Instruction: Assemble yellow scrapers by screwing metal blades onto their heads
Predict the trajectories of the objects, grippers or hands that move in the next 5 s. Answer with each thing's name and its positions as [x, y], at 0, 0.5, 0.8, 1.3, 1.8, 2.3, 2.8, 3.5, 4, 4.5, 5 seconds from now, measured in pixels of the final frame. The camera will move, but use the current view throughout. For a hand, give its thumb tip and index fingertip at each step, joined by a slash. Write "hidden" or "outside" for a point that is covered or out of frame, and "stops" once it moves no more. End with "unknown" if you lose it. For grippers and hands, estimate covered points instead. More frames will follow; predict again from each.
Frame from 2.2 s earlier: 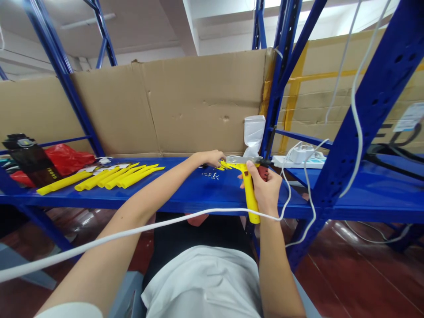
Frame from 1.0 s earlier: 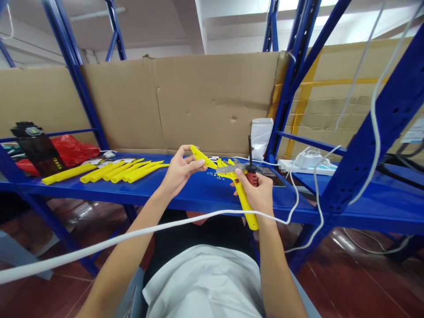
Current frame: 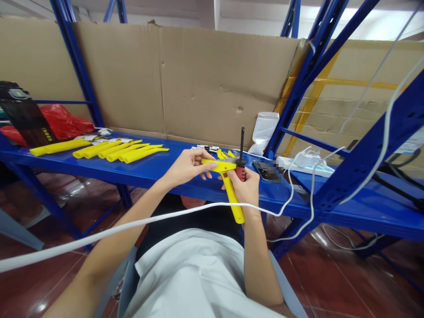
yellow scraper handle: [233, 194] [231, 195] [233, 197] [234, 198] [233, 197] [235, 199] [236, 201] [236, 199] [235, 196] [235, 197] [240, 199]
yellow scraper cover plate: [219, 165] [218, 162] [219, 165] [222, 167] [223, 167] [223, 168] [223, 169] [224, 167] [225, 164] [225, 166] [229, 166]
left hand: [222, 167]/[216, 163] [222, 164]/[214, 161] [224, 170]/[213, 165] [221, 165]/[218, 166] [224, 163]/[217, 164] [224, 166]/[219, 165] [224, 166]/[222, 167] [221, 173]/[223, 162] [221, 170]/[222, 161] [223, 170]/[224, 162] [227, 171]/[227, 162]

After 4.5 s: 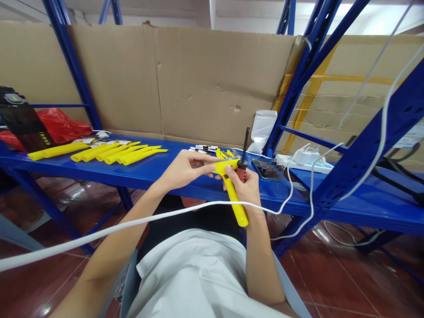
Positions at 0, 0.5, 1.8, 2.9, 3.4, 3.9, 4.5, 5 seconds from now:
yellow scraper handle: [234, 196] [238, 199] [253, 189] [250, 191] stops
red and black screwdriver: [242, 168] [245, 170] [270, 164] [260, 162] [258, 164] [257, 164] [266, 163] [263, 165]
yellow scraper cover plate: [223, 165] [227, 165] [249, 156] [246, 157] stops
left hand: [221, 170]/[222, 162] [225, 170]/[225, 161] [221, 168]/[222, 165] [241, 159]/[235, 157] [241, 163]/[236, 158] [237, 166]/[236, 159] [219, 163]/[217, 162] [218, 168]/[216, 167]
right hand: [223, 165]/[225, 176] [226, 167]/[227, 176] [251, 158]/[248, 166] [243, 158]/[242, 165] [241, 160]/[239, 166] [240, 160]/[238, 168] [249, 157]/[246, 167] [246, 159]/[242, 169]

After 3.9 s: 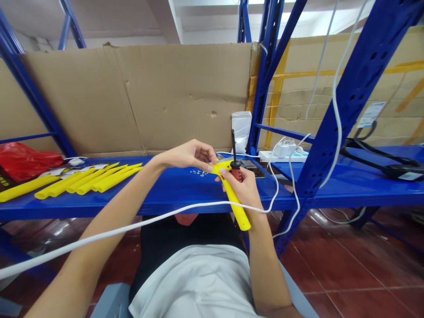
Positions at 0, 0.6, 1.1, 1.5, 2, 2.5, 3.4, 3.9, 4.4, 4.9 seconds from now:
left hand: [216, 175]/[215, 167] [203, 172]/[201, 171] [203, 177]/[202, 176] [202, 176]/[199, 176] [204, 175]/[202, 174] [205, 175]/[202, 174] [204, 177]/[203, 176] [207, 175]/[204, 172] [208, 176]/[204, 173] [208, 146]/[204, 148]
right hand: [218, 168]/[220, 176] [226, 163]/[226, 173] [224, 166]/[224, 176] stops

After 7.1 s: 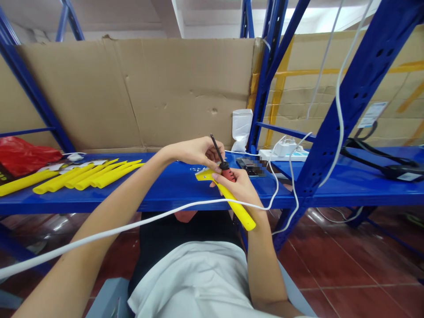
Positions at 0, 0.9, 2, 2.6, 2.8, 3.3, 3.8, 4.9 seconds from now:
yellow scraper handle: [235, 202] [233, 201] [233, 192] [188, 178] [176, 184] [174, 194] stops
red and black screwdriver: [225, 170] [230, 169] [240, 164] [198, 152] [208, 134] [242, 138] [226, 152] [223, 152]
yellow scraper cover plate: [207, 174] [210, 173] [224, 160] [188, 154] [174, 152] [178, 165] stops
metal scraper blade: hidden hidden hidden hidden [174, 147] [178, 158] stops
left hand: [220, 175]/[222, 164] [228, 170]/[221, 166] [230, 186]/[228, 162] [199, 173]/[192, 152] [183, 171]/[173, 156] [177, 186]/[170, 164] [179, 184]/[173, 165] [180, 181]/[171, 161]
right hand: [211, 175]/[213, 182] [212, 173]/[213, 178] [222, 163]/[230, 175] [185, 162]/[198, 170] [193, 142]/[211, 146] [236, 139]/[246, 132] [218, 153]/[228, 145] [217, 153]/[227, 144]

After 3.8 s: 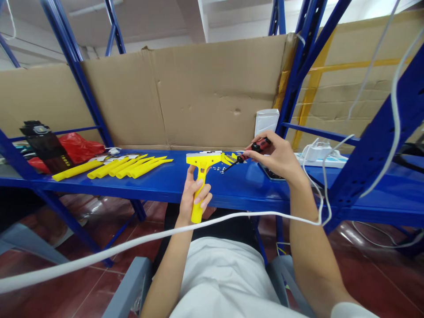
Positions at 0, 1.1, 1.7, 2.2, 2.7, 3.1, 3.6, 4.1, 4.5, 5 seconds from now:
yellow scraper handle: [199, 188] [200, 188] [201, 188] [200, 188] [206, 195] stops
red and black screwdriver: [250, 152] [248, 152] [245, 154] [251, 146] [254, 141] [249, 143] [243, 149] stops
yellow scraper cover plate: [204, 161] [203, 160] [204, 160] [203, 160] [211, 170] stops
left hand: [204, 179]/[199, 161] [205, 176]/[196, 158] [205, 176]/[199, 159] [205, 176]/[193, 157] [210, 181]/[206, 169] stops
right hand: [243, 152]/[253, 144] [242, 153]/[252, 144] [238, 155]/[248, 147] [244, 147]/[257, 138] [251, 142]/[269, 132] [247, 145]/[263, 134] [239, 155]/[252, 141] [239, 156]/[253, 141] [240, 153]/[254, 139] [241, 153]/[255, 139]

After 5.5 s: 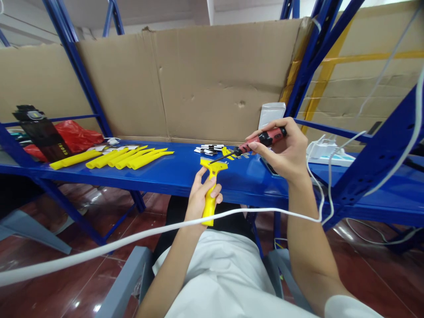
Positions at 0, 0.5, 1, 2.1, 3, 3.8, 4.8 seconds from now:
yellow scraper handle: [211, 193] [213, 194] [212, 195] [212, 197] [214, 190] [213, 168] [213, 172]
red and black screwdriver: [254, 143] [257, 145] [256, 141] [259, 144] [260, 144] [266, 134] [271, 133]
yellow scraper cover plate: [214, 165] [215, 165] [221, 166] [218, 168] [219, 163] [220, 143] [220, 146]
left hand: [218, 177]/[208, 165] [222, 178]/[210, 166] [219, 180]/[214, 167] [219, 181]/[211, 168] [226, 174]/[214, 162] [228, 159]/[214, 146] [230, 161]/[217, 149]
right hand: [246, 147]/[264, 133] [246, 151]/[266, 134] [250, 139]/[265, 130] [250, 144]/[268, 133] [252, 154]/[270, 133] [256, 138]/[279, 123] [256, 139]/[285, 121]

